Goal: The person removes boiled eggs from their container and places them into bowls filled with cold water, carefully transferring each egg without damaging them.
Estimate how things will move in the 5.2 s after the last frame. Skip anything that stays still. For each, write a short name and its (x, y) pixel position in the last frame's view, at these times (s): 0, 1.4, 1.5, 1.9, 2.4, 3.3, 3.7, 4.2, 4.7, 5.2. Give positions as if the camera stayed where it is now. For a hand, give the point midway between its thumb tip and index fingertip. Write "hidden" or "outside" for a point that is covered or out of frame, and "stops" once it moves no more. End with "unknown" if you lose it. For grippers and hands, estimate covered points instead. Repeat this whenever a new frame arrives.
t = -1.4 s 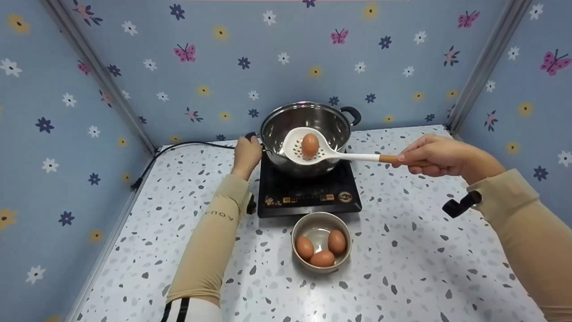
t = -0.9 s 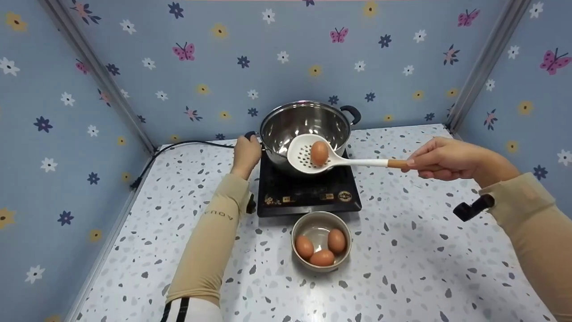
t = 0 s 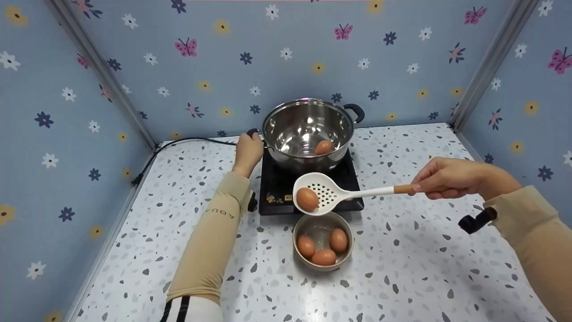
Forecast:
white slotted spoon with wooden handle: (357, 193) (360, 205) (360, 204) (359, 193) (359, 178) (356, 132) (356, 121) (355, 117) stops
brown egg: (307, 199) (316, 230) stops
right hand: (404, 189) (406, 195) (405, 193) (406, 187) (409, 174) (405, 140) (397, 129) (387, 123) (381, 120) (375, 122)

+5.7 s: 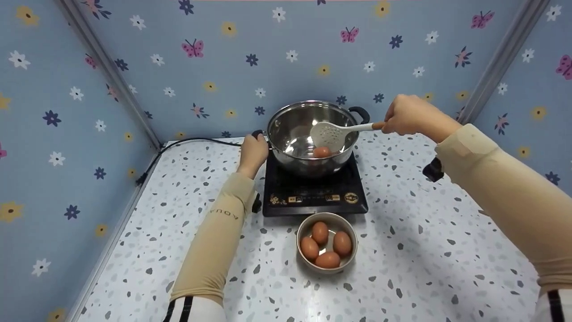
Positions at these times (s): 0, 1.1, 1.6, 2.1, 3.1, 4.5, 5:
white slotted spoon with wooden handle: (355, 128) (346, 143) (343, 144) (338, 146) (338, 147) (335, 142) (341, 142)
brown egg: (321, 152) hidden (284, 153) (283, 149) (287, 146) (294, 132) (300, 134)
right hand: (376, 128) (378, 130) (369, 136) (362, 139) (364, 137) (365, 142) (375, 144)

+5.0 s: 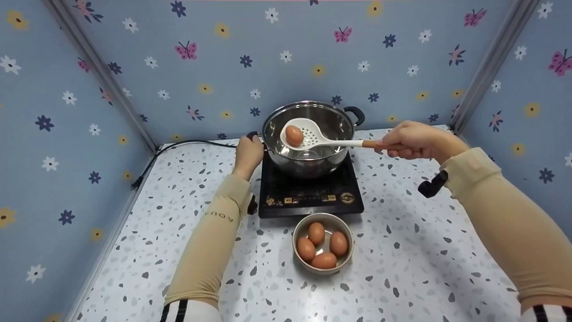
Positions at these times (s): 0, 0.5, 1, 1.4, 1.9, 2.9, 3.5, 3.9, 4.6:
white slotted spoon with wooden handle: (336, 142) (342, 141) (347, 150) (353, 151) (359, 162) (361, 198) (361, 213) (362, 213) (361, 198)
brown egg: (294, 135) (297, 133) (298, 144) (303, 144) (311, 157) (313, 205) (317, 229) (319, 234) (322, 243)
right hand: (370, 144) (377, 143) (386, 150) (395, 152) (408, 161) (410, 190) (406, 202) (406, 203) (406, 193)

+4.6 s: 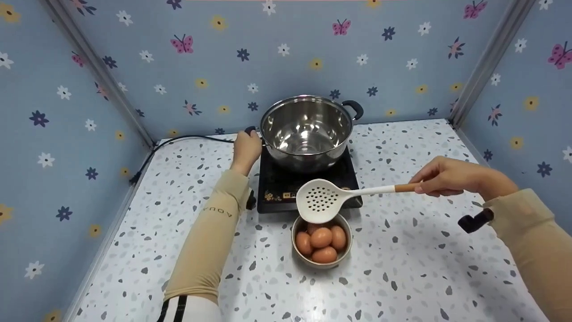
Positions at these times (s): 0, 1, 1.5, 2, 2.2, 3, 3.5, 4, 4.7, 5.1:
white slotted spoon with wooden handle: (359, 192) (356, 139) (354, 124) (346, 124) (341, 125) (340, 134) (339, 136) (335, 140) (327, 141) (330, 138)
right hand: (404, 188) (405, 144) (396, 129) (383, 125) (378, 125) (371, 127) (369, 126) (364, 130) (358, 135) (361, 136)

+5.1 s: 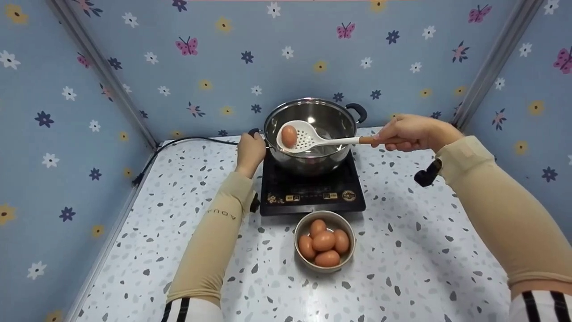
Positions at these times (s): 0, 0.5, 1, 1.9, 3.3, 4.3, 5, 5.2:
white slotted spoon with wooden handle: (333, 141) (340, 135) (353, 134) (366, 159) (374, 203) (360, 203) (362, 193) (361, 185)
brown egg: (289, 136) (310, 127) (324, 127) (338, 158) (344, 207) (333, 213) (334, 224) (334, 224)
right hand: (365, 139) (376, 135) (393, 134) (419, 158) (422, 197) (405, 202) (407, 196) (407, 190)

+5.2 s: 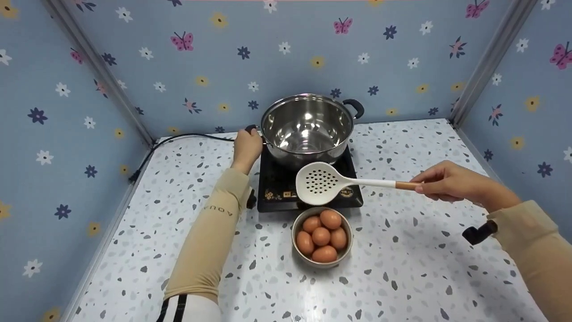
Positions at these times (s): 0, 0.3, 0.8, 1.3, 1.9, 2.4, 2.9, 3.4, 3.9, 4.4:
white slotted spoon with wooden handle: (358, 182) (357, 160) (373, 129) (401, 111) (405, 141) (401, 162) (397, 169) stops
left hand: (246, 127) (246, 128) (247, 128) (249, 130) (250, 129) (250, 128) (245, 130) (245, 139) (246, 146) (249, 155)
right hand: (404, 186) (404, 173) (408, 154) (416, 143) (411, 164) (404, 179) (400, 183) (401, 187) (400, 188) (397, 194)

